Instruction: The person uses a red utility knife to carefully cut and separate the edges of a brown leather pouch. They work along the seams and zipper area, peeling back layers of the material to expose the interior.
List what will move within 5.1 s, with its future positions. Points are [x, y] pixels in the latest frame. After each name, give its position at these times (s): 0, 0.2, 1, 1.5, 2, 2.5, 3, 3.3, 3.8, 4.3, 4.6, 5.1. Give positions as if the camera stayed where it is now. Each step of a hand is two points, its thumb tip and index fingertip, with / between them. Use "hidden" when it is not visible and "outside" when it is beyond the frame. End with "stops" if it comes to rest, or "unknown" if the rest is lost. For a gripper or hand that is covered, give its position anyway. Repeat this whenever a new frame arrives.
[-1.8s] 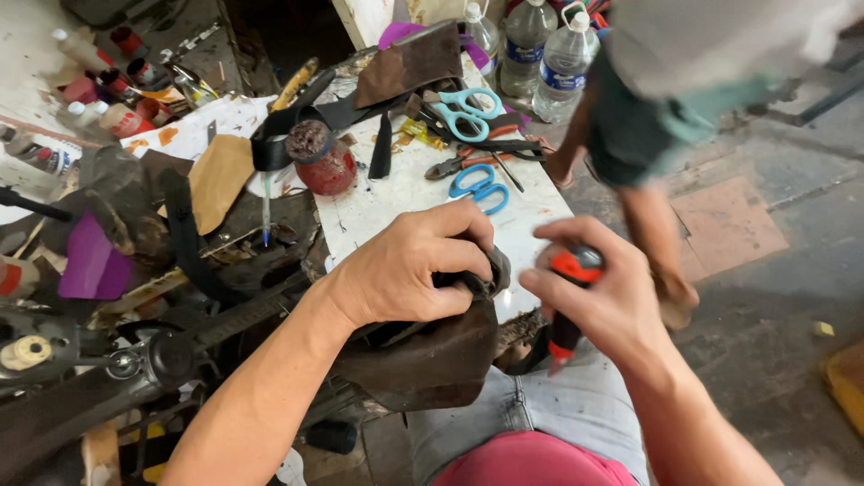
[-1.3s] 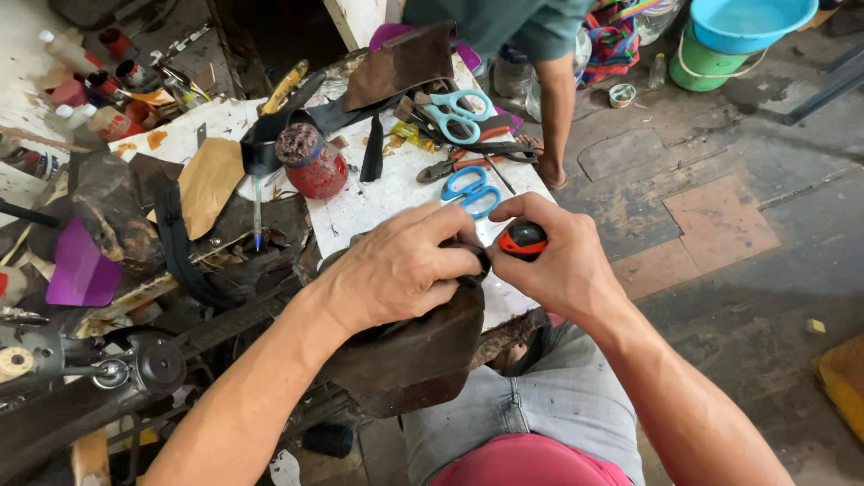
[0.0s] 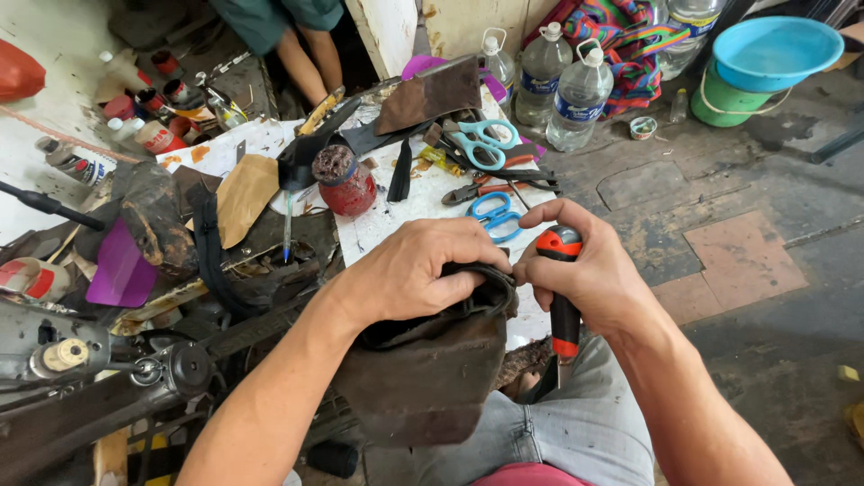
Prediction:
red and black utility knife: [563, 300] [565, 296] [565, 293] [663, 249] [602, 263] [543, 251] [531, 260] [534, 253] [554, 256] [581, 279] [566, 280] [564, 278]
left hand: [482, 275]/[518, 265] [483, 262]/[531, 266] [490, 281]/[520, 271] [469, 278]/[499, 275] [466, 282]/[493, 276] [466, 283]/[484, 281] [468, 284]/[487, 278] [467, 285]/[486, 281] [459, 287]/[478, 285] [460, 276]/[491, 268] [462, 263]/[500, 242] [480, 247]/[494, 249]
right hand: [524, 271]/[522, 227] [530, 267]/[529, 227] [526, 269]/[530, 227] [672, 211]/[697, 133] [623, 226]/[663, 195] [539, 216]/[559, 196] [509, 233]/[531, 218] [507, 220]/[531, 203] [542, 220]/[572, 206] [528, 259]/[531, 229] [519, 263]/[529, 234] [527, 262]/[523, 236]

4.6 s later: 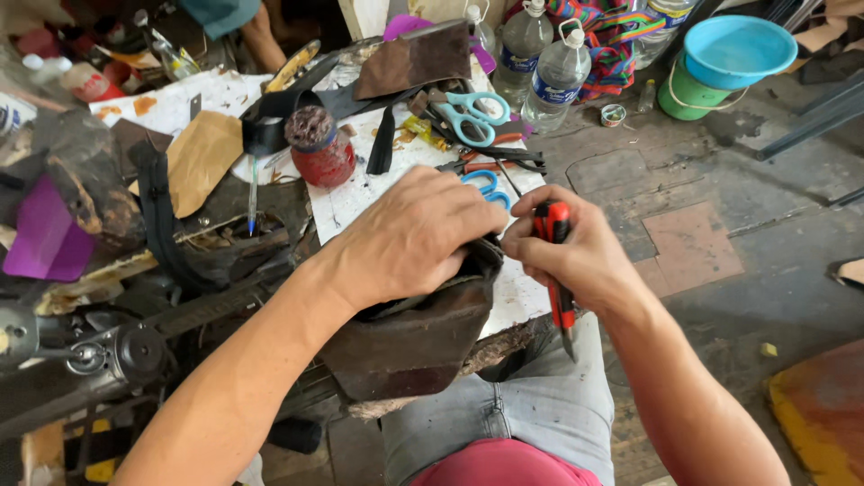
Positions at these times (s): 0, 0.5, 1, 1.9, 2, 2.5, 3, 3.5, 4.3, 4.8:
red and black utility knife: [558, 267] [556, 265] [571, 290] [556, 288] [559, 291] [555, 294] [543, 293] [656, 277] [579, 313] [592, 261]
brown leather zippered pouch: [409, 324] [409, 328] [425, 333] [418, 336] [420, 336] [419, 337] [413, 335] [415, 328] [401, 331] [401, 327]
left hand: [452, 245]/[497, 225] [476, 230]/[492, 233] [499, 257]/[524, 265] [508, 267]/[507, 274] [510, 262]/[524, 271] [503, 272]/[496, 283] [502, 261]/[482, 277] [483, 254]/[482, 271] [467, 263]/[476, 269] [460, 271]/[481, 274]
right hand: [510, 247]/[521, 217] [519, 247]/[517, 219] [524, 257]/[535, 234] [515, 269]/[526, 243] [525, 279]/[533, 242] [516, 281]/[520, 238] [506, 278]/[507, 232] [672, 246]/[736, 250] [550, 283]/[593, 294] [582, 217]/[625, 221]

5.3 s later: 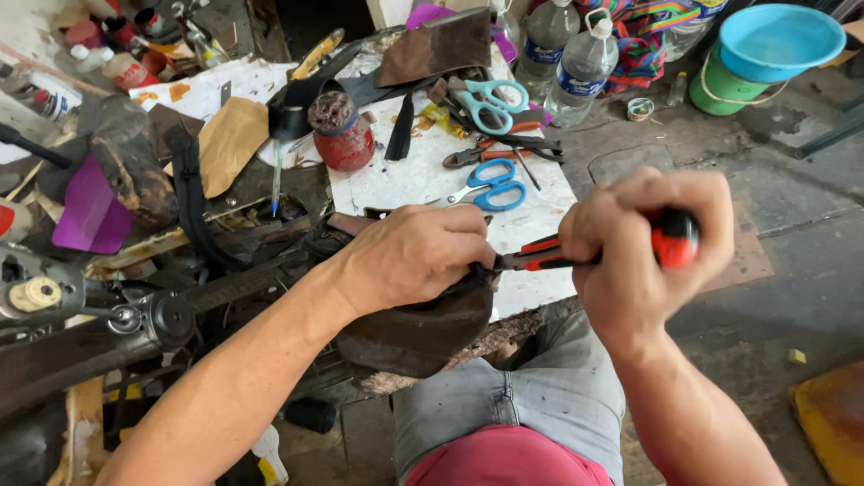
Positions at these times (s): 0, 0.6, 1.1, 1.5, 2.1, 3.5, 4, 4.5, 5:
red and black utility knife: [594, 248] [544, 153] [471, 84] [554, 158] [589, 199] [462, 192] [495, 154] [555, 253] [614, 234]
brown leather zippered pouch: [412, 308] [409, 292] [395, 271] [393, 287] [392, 293] [386, 288] [389, 284] [387, 295] [387, 297]
left hand: [461, 259]/[486, 261] [453, 242]/[486, 248] [429, 209]/[462, 203] [439, 243]/[471, 235] [443, 237]/[473, 234] [445, 210]/[420, 217] [432, 215]/[459, 214] [426, 242]/[455, 236] [429, 250]/[460, 243]
right hand: [599, 196]/[643, 206] [517, 105]/[538, 105] [438, 35]/[456, 6] [522, 110]/[543, 105] [568, 147]/[605, 157] [442, 190]/[458, 181] [434, 129]/[483, 135] [527, 223]/[581, 238] [577, 194]/[597, 196]

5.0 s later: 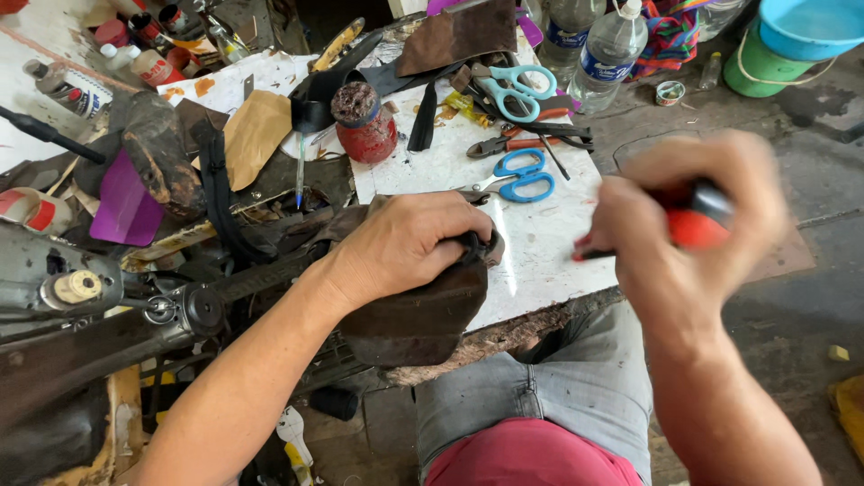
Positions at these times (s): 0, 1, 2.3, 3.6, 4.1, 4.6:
red and black utility knife: [655, 229] [558, 269] [504, 308] hidden hidden hidden
brown leather zippered pouch: [412, 294] [416, 284] [382, 317] [396, 284] [398, 310] [409, 306]
left hand: [455, 245]/[486, 239] [453, 215]/[457, 163] [370, 369]/[374, 319] [385, 313]/[359, 234] [400, 339]/[378, 260] [487, 333]/[474, 284]
right hand: [614, 187]/[637, 189] [497, 245]/[509, 220] [432, 314]/[452, 279] unknown

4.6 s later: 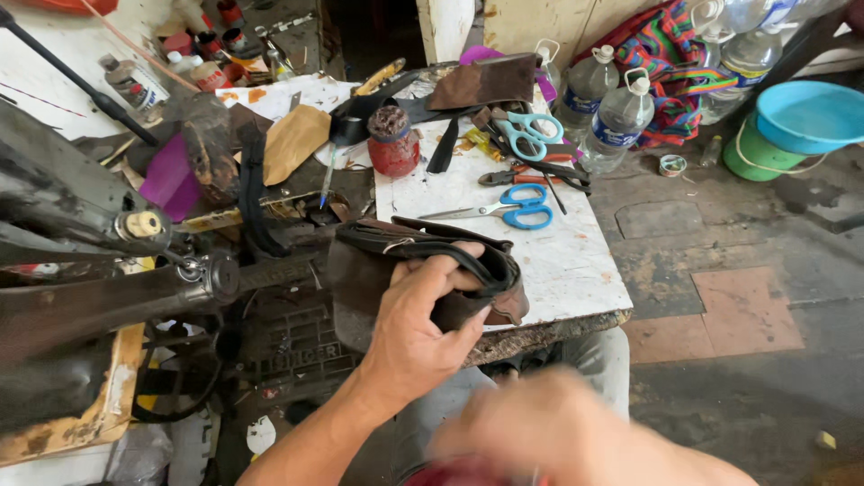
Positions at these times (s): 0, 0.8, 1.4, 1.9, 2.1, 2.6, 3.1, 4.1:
red and black utility knife: hidden [554, 316] [545, 322] [549, 323] [548, 320] [539, 322] [530, 320] [532, 305]
brown leather zippered pouch: [421, 281] [434, 287] [439, 300] [440, 302] [441, 303] [435, 299] [424, 295] [420, 293]
left hand: [484, 314]/[479, 269] [523, 290]/[499, 287] [488, 266]/[490, 280] [486, 256]/[490, 271] [488, 253]/[491, 266] [476, 252]/[479, 265] [482, 285]/[477, 265] [463, 274]/[470, 258]
right hand: outside/[454, 474] [506, 291]/[511, 264] [497, 306]/[511, 259] [501, 304]/[511, 259] [499, 303]/[510, 258] [487, 309]/[500, 262] [483, 304]/[496, 259] [504, 284]/[512, 248]

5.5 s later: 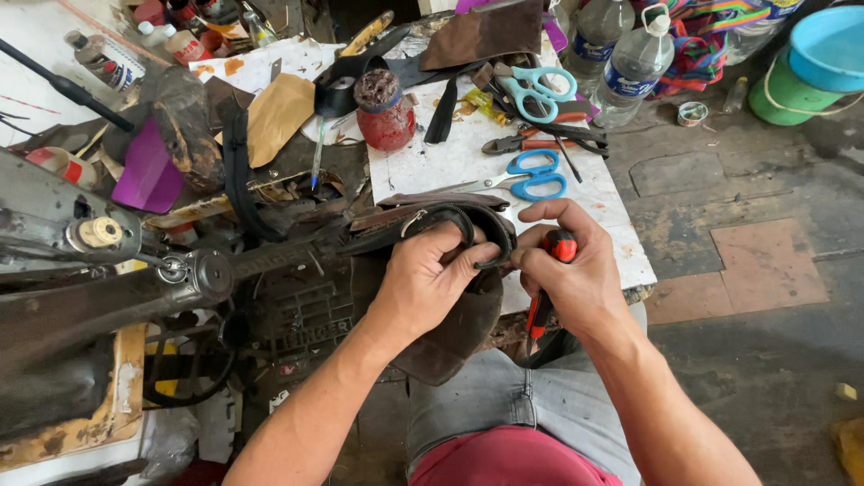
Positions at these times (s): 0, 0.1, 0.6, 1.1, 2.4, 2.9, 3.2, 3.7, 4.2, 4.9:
red and black utility knife: [549, 283] [551, 286] [553, 289] [552, 289] [523, 210] [550, 226] [509, 242] [516, 173] [608, 200] [554, 302]
brown leather zippered pouch: [429, 283] [431, 285] [431, 286] [433, 281] [411, 271] [423, 283] [425, 282] [421, 282] [424, 278] [432, 269]
left hand: [492, 247]/[487, 251] [492, 248]/[486, 253] [517, 280]/[500, 282] [507, 266]/[502, 280] [434, 220]/[435, 221] [502, 245]/[495, 237] [475, 236]/[461, 259] [490, 260]/[500, 248] [496, 235]/[500, 238] [498, 232]/[494, 242]
right hand: [520, 259]/[524, 218] [521, 259]/[523, 232] [525, 274]/[515, 235] [530, 271]/[525, 237] [460, 206]/[462, 201] [490, 224]/[478, 202] [501, 250]/[473, 201] [504, 190]/[487, 169] [554, 183]/[541, 137] [507, 274]/[516, 273]

